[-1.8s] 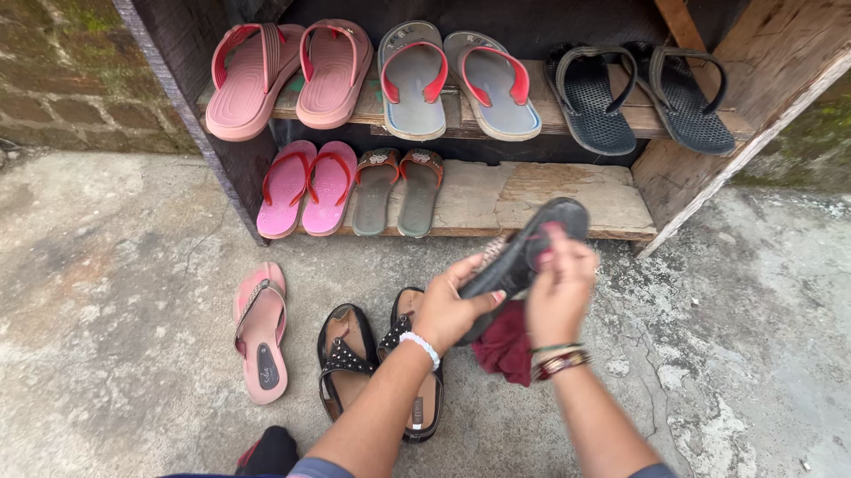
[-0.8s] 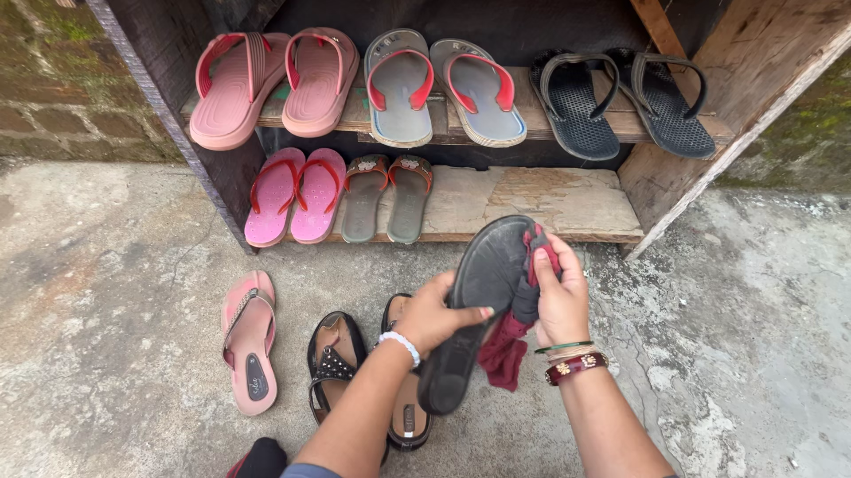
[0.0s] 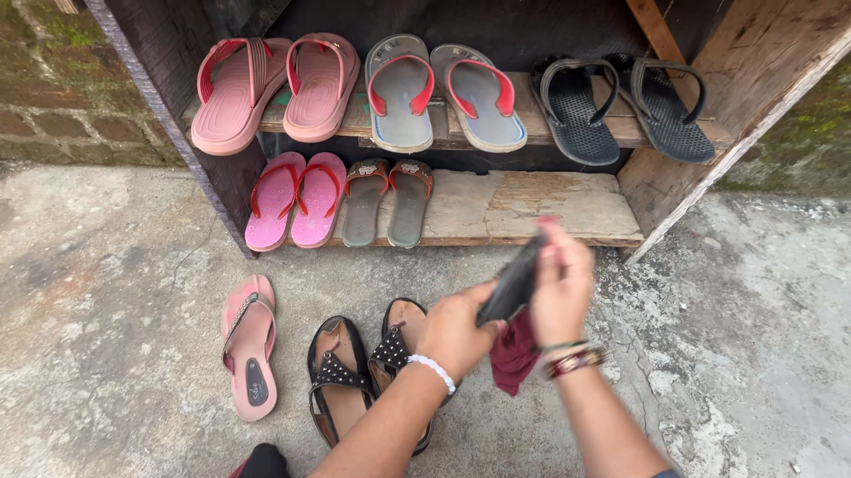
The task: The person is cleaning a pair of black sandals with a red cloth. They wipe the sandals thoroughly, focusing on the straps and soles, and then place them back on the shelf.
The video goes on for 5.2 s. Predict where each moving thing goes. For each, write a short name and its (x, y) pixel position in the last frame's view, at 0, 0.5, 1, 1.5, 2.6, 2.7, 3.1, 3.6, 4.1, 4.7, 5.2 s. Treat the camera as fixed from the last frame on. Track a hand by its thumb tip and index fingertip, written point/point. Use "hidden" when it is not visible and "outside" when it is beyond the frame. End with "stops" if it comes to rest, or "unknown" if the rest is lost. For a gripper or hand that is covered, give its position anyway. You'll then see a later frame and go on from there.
pink thong sandal with black sole: (495, 305) (489, 306) (486, 314) (487, 315) (488, 308) (493, 316) (489, 310) (494, 301) (491, 304) (520, 301) (488, 296)
dark red and grey cloth: (516, 339) (511, 343) (511, 345) (513, 341) (508, 352) (513, 353) (503, 347) (508, 331) (517, 342) (534, 337) (536, 308)
left hand: (502, 328)/(505, 283) (496, 325)/(499, 279) (498, 326)/(501, 279) (501, 317)/(501, 280) (494, 304)/(496, 267) (501, 320)/(508, 282) (496, 315)/(495, 267) (480, 322)/(500, 281) (484, 318)/(507, 280) (508, 332)/(517, 288) (499, 283)/(498, 260)
right hand: (548, 249)/(543, 225) (541, 255)/(523, 236) (537, 265)/(528, 234) (535, 266)/(527, 243) (524, 281)/(521, 256) (547, 275)/(543, 248) (517, 282)/(519, 264) (520, 284)/(500, 266) (533, 270)/(517, 267) (587, 245)/(569, 233) (574, 241)/(576, 225)

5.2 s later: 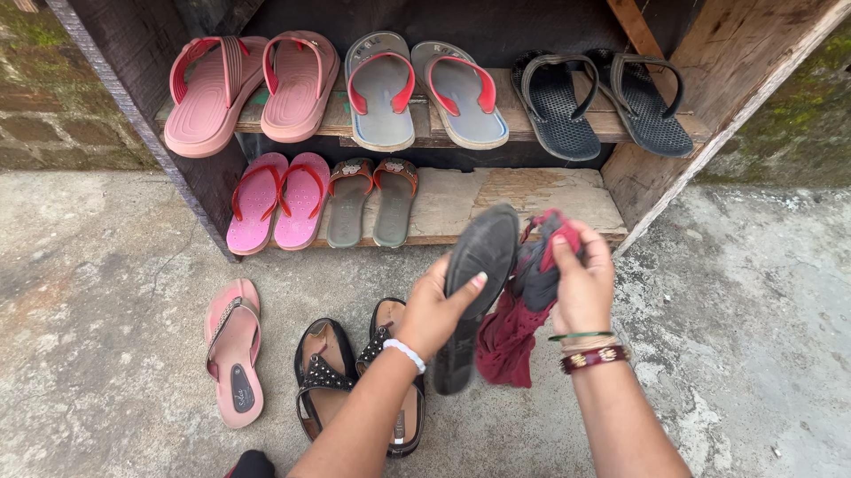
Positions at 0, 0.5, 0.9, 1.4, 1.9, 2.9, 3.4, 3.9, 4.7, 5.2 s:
pink thong sandal with black sole: (473, 295) (479, 316) (479, 318) (484, 309) (465, 314) (431, 306) (468, 287) (477, 243) (483, 210) (481, 196)
dark red and grey cloth: (521, 305) (517, 324) (511, 329) (512, 337) (493, 346) (483, 346) stops
left hand: (484, 281)/(482, 258) (492, 293)/(489, 259) (496, 299)/(491, 266) (490, 316)/(491, 277) (484, 310)/(484, 271) (434, 276)/(419, 244) (509, 276)/(510, 240) (473, 289)/(469, 287) (489, 265)/(480, 243) (453, 266)/(445, 252)
right hand: (557, 238)/(559, 222) (534, 240)/(538, 222) (541, 236)/(542, 225) (537, 244)/(525, 234) (505, 268)/(484, 259) (428, 376)/(441, 303) (466, 313)/(464, 296) (472, 260)/(467, 267) (496, 254)/(505, 240) (472, 272)/(477, 266)

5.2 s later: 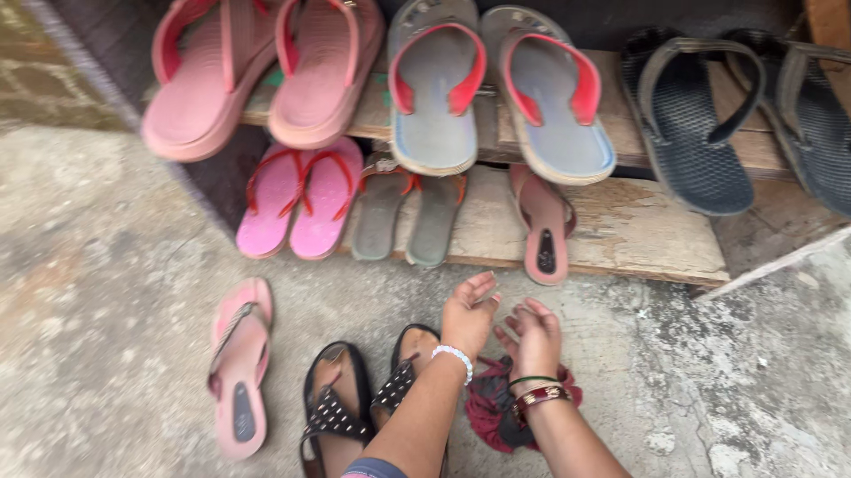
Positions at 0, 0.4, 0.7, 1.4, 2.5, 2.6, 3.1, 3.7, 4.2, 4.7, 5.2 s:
pink thong sandal with black sole: (241, 368) (241, 368) (241, 368) (250, 350) (447, 329) (466, 325) (517, 377) (504, 396) (504, 386) stops
dark red and grey cloth: (512, 405) (512, 405) (512, 405) (512, 405) (512, 405) (512, 405) (570, 409) (637, 391) (604, 417) (598, 395) (616, 435)
left hand: (498, 300)/(489, 278) (389, 320)/(387, 304) (293, 335)/(292, 327) (264, 364)/(261, 346) (432, 318)/(421, 304) (442, 331)/(440, 320) (488, 360)/(493, 339) (521, 381)/(529, 365) (646, 379)/(618, 375) (587, 339)/(601, 343) (598, 439)/(584, 423)
right hand: (521, 310)/(526, 299) (397, 337)/(393, 323) (307, 364)/(299, 337) (267, 357)/(256, 344) (484, 336)/(484, 316) (508, 340)/(510, 319) (573, 424)/(585, 399) (696, 365)/(702, 363) (627, 439)/(638, 392) (575, 469)/(585, 397) (690, 402)/(678, 395)

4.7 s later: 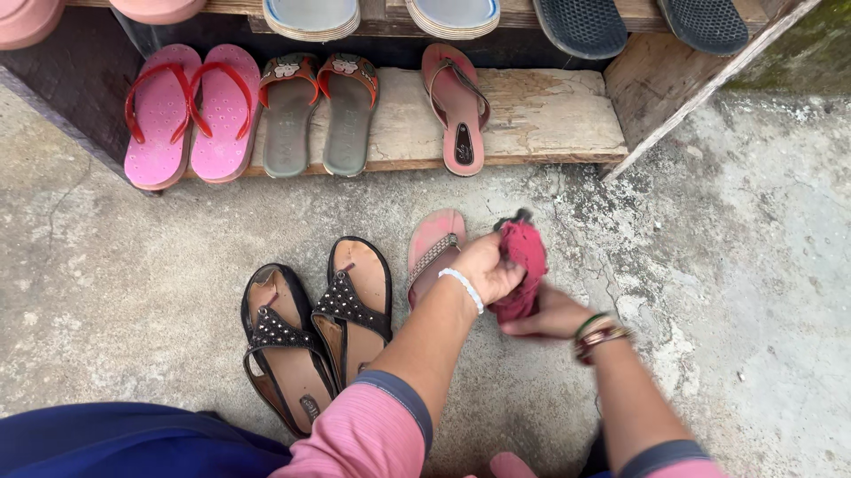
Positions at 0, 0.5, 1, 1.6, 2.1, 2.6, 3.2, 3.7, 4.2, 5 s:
dark red and grey cloth: (519, 270) (535, 296) (533, 284) (545, 254) (527, 268) (531, 269) (533, 272) (510, 253) (514, 265) (513, 263)
left hand: (506, 223)/(518, 224) (521, 305)/(511, 299) (456, 309)/(449, 272) (468, 286)/(459, 270) (451, 304)/(444, 277) (449, 328)/(442, 282) (446, 330)/(446, 283) (456, 331)/(449, 282) stops
right hand: (503, 332)/(509, 276) (588, 247)/(580, 246) (479, 280)/(494, 247) (615, 192)/(614, 195) (470, 277)/(465, 264) (470, 267)/(467, 258) (459, 233)/(451, 225) (437, 248)/(423, 249) (452, 234)/(434, 237) (456, 228)/(438, 223)

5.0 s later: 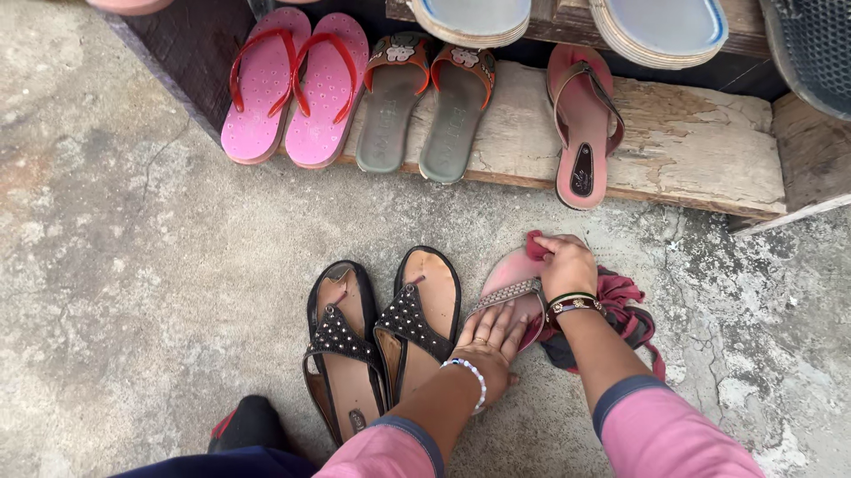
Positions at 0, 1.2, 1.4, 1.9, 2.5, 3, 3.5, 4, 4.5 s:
left hand: (518, 380)/(522, 317) (519, 380)/(522, 316) (520, 380)/(524, 318) (513, 367)/(525, 329) (516, 330)/(525, 317) (517, 334)/(529, 312) (515, 298)/(539, 291) (496, 271)/(530, 286) (506, 282)/(522, 290)
right hand: (541, 260)/(522, 249) (512, 271)/(500, 268) (552, 254)/(537, 242) (535, 319)/(536, 302) (542, 318)/(541, 294) (545, 313)/(536, 292) (526, 334)/(525, 317) (536, 315)/(534, 303) (548, 282)/(558, 265)

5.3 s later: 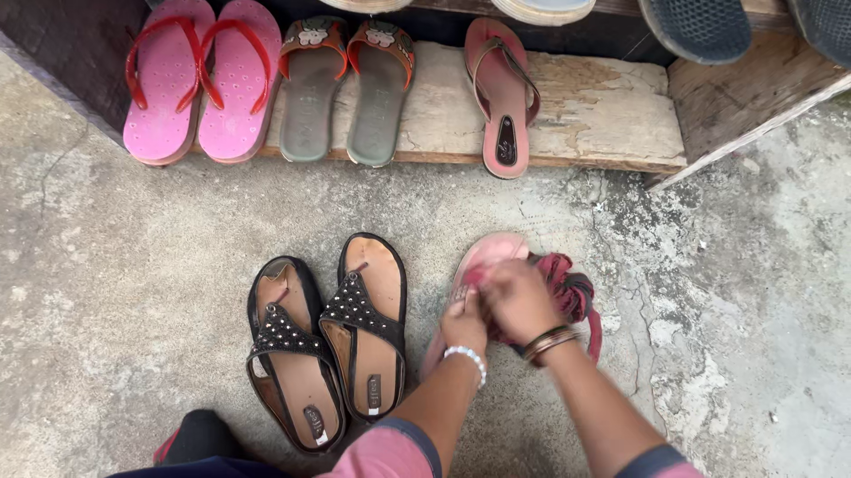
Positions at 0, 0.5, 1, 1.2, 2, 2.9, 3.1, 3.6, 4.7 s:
pink thong sandal with black sole: (468, 305) (473, 295) (475, 296) (479, 296) (474, 296) (475, 311) (476, 319) (465, 282) (471, 280)
dark red and grey cloth: (556, 295) (551, 306) (549, 309) (557, 300) (556, 303) (607, 302) (625, 293) (551, 308) (547, 299)
left hand: (473, 289)/(486, 296) (486, 290)/(489, 300) (491, 300)/(494, 310) (494, 301)/(494, 305) (491, 289)/(501, 294) (468, 273)/(473, 261) (472, 305)/(470, 276) (458, 291)/(444, 267) (429, 287)/(445, 250)
right hand: (497, 283)/(493, 283) (519, 281)/(503, 274) (506, 280)/(489, 276) (475, 292)/(453, 290) (509, 285)/(490, 280) (734, 251)/(738, 232) (765, 229)/(781, 207) (502, 336)/(482, 307) (488, 333)/(477, 312)

